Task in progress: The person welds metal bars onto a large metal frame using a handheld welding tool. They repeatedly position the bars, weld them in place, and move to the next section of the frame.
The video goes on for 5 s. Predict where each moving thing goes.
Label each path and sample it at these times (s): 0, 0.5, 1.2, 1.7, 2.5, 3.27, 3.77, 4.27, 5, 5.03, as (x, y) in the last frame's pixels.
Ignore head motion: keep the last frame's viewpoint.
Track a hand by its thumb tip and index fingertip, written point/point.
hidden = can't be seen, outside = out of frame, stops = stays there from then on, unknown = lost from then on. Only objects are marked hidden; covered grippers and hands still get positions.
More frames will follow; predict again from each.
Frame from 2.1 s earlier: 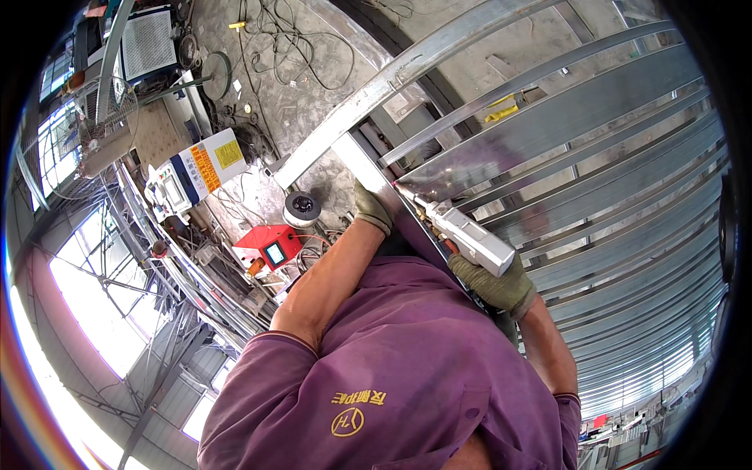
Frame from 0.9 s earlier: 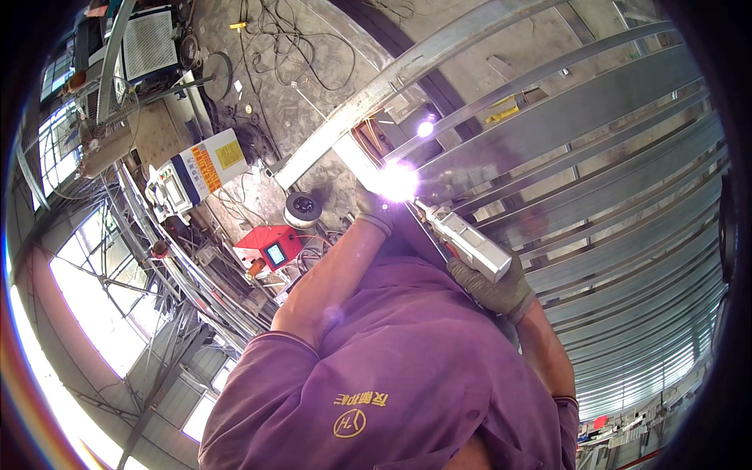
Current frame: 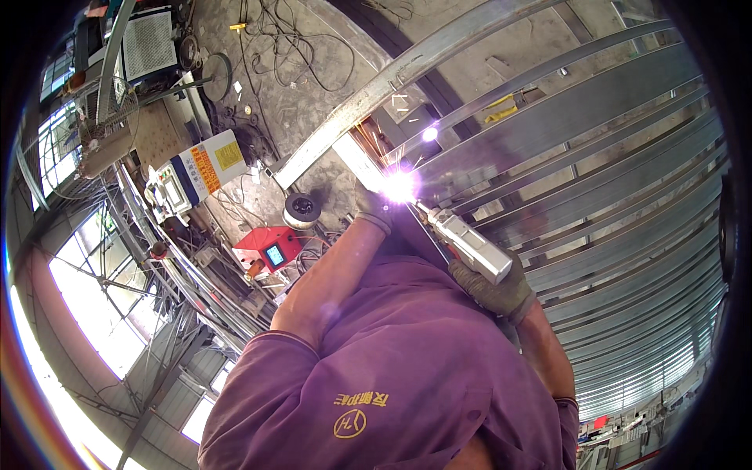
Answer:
silver handheld laser welding gun: (470, 243) (472, 246) (475, 247) (475, 250) (478, 251) (480, 252) (482, 252) (483, 253) (506, 254) (506, 253)
left hand: (354, 169)/(391, 158) (357, 169)/(389, 160) (358, 166)/(388, 156) (361, 162)/(387, 153) (362, 161)/(381, 149) (356, 163)/(381, 153) (356, 165)/(380, 155) (357, 158)/(383, 146) (364, 156)/(386, 144) (364, 155)/(386, 144)
right hand: (453, 270)/(459, 246) (456, 274)/(461, 248) (458, 276)/(465, 250) (459, 277)/(467, 256) (462, 278)/(469, 255) (465, 277)/(471, 255) (467, 276)/(471, 255) (468, 276)/(471, 255) (479, 282)/(482, 267) (479, 280)/(482, 264)

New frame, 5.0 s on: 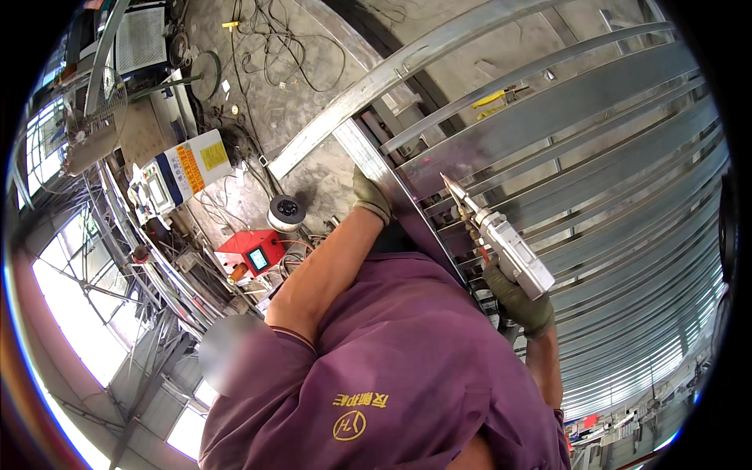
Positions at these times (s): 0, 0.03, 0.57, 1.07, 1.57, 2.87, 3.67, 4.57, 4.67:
silver handheld laser welding gun: (511, 249) (511, 248) (487, 257) (482, 257) (483, 260) (512, 268) (519, 230) (488, 299) (487, 308)
left hand: (361, 154)/(384, 144) (361, 154)/(383, 143) (358, 154)/(380, 143) (359, 154)/(383, 142) (359, 152)/(385, 143) (360, 155)/(386, 144) (386, 154)/(400, 145) (369, 130)/(373, 138) (354, 146)/(356, 153)
right hand: (486, 277)/(487, 262) (486, 275)/(487, 260) (470, 284)/(474, 265) (465, 284)/(471, 264) (466, 286)/(471, 265) (487, 292)/(489, 280) (485, 252)/(487, 256) (453, 310)/(476, 285) (451, 318)/(475, 293)

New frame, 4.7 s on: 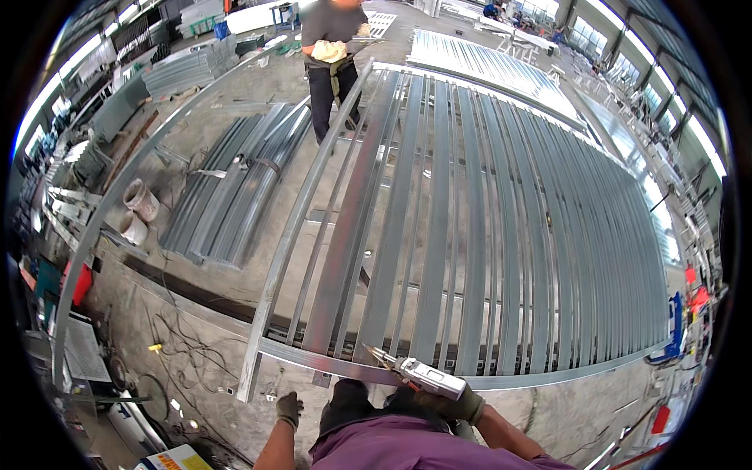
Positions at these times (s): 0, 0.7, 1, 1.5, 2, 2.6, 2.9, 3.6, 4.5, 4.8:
silver handheld laser welding gun: (429, 376) (466, 401) (443, 414) (431, 407) (492, 409) hidden hidden hidden hidden hidden
green sleeved welding cable with orange tube: hidden (544, 435) (489, 408) (495, 413) (522, 403) (596, 461) (603, 455) (603, 423) (635, 415) (648, 405)
left hand: (292, 391)/(298, 396) (310, 389)/(310, 395) (298, 375)/(300, 382) (298, 390)/(300, 397) (333, 394)/(332, 401) (502, 425)/(508, 399) (555, 450)/(578, 414) (612, 404)/(610, 397) (658, 392)/(661, 386) (668, 389)/(669, 385)
right hand: (416, 403)/(414, 380) (448, 420)/(450, 404) (425, 432)/(430, 416) (418, 426)/(423, 413) (477, 428)/(479, 416) unknown

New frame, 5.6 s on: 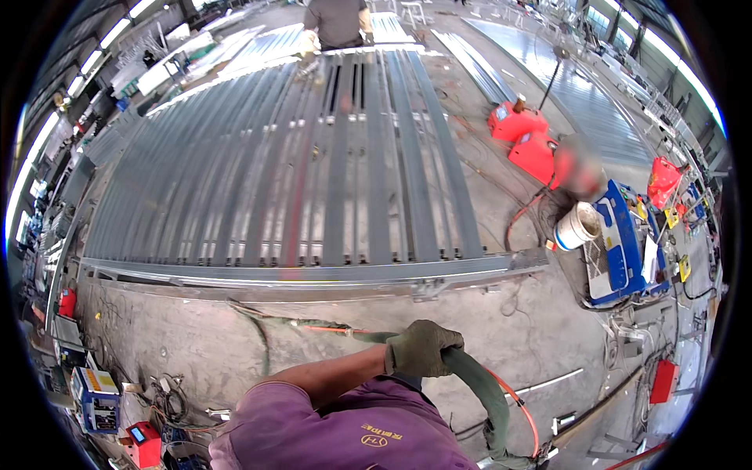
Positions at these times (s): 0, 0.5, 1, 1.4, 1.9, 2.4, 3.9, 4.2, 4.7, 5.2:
silver handheld laser welding gun: hidden hidden hidden (635, 210) (548, 236) (516, 239) (509, 252) stops
green sleeved welding cable with orange tube: (479, 381) (560, 371) (565, 325) (564, 290) (575, 285) hidden hidden hidden hidden hidden
left hand: (451, 367)/(455, 353) (549, 349)/(544, 343) (532, 314)/(526, 300) (473, 289)/(473, 295) (448, 272)/(456, 284) (440, 271)/(448, 277) (463, 250)/(444, 250) (456, 238)/(429, 228) (456, 240)/(427, 228) (457, 222)/(423, 213)
right hand: (545, 458)/(546, 443) (608, 434)/(607, 422) (658, 320)/(650, 317) (627, 217)/(624, 216) (543, 251)/(542, 245) (515, 255)/(510, 248) (508, 264)/(511, 260) stops

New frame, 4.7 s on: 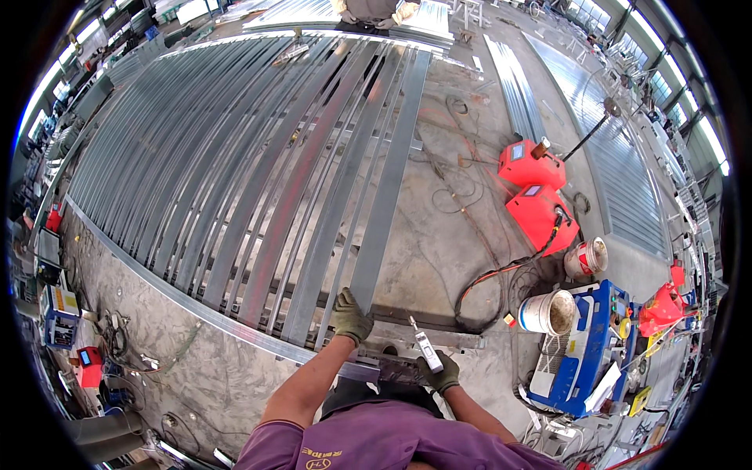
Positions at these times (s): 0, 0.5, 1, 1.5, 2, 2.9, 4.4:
silver handheld laser welding gun: (428, 350) (426, 348) (425, 355) (426, 358) (425, 360) (428, 361) (451, 345)
green sleeved welding cable with orange tube: hidden hidden hidden (390, 357) (391, 356) (395, 360) (457, 407)
left hand: (372, 312)/(342, 288) (379, 295)/(344, 270) (388, 259)/(354, 238) (389, 260)/(356, 240) (393, 241)/(361, 223) (393, 241)/(362, 224) (327, 385)/(339, 387)
right hand: (419, 361)/(428, 358) (417, 361)/(427, 356) (415, 366)/(424, 361) (417, 370)/(427, 363) (415, 370)/(427, 364) (416, 369)/(428, 365) (445, 361)/(445, 356)

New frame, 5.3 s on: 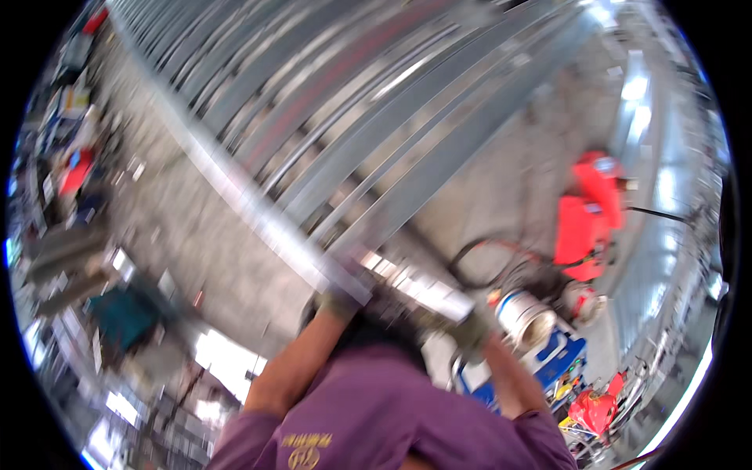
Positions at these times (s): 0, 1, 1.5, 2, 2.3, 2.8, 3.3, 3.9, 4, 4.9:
silver handheld laser welding gun: (425, 290) (411, 277) (414, 274) (424, 281) (419, 282) (421, 279) (408, 285) (403, 288) stops
green sleeved welding cable with orange tube: hidden (467, 351) (467, 349) (468, 345) (464, 341) (463, 336) (458, 342) stops
left hand: (367, 277)/(370, 266) (364, 279)/(357, 259) (369, 272)/(362, 263) (333, 268)/(344, 261) (333, 270)/(343, 265) (330, 269)/(346, 256) (330, 269)/(342, 267) (330, 272)/(343, 270) (330, 272)/(343, 270) (352, 279)/(365, 271)
right hand: (430, 323)/(430, 302) (413, 301)/(403, 281) (405, 297)/(400, 276) (416, 310)/(411, 291) (409, 313)/(404, 289) (410, 306)/(406, 286) (398, 314)/(395, 293) stops

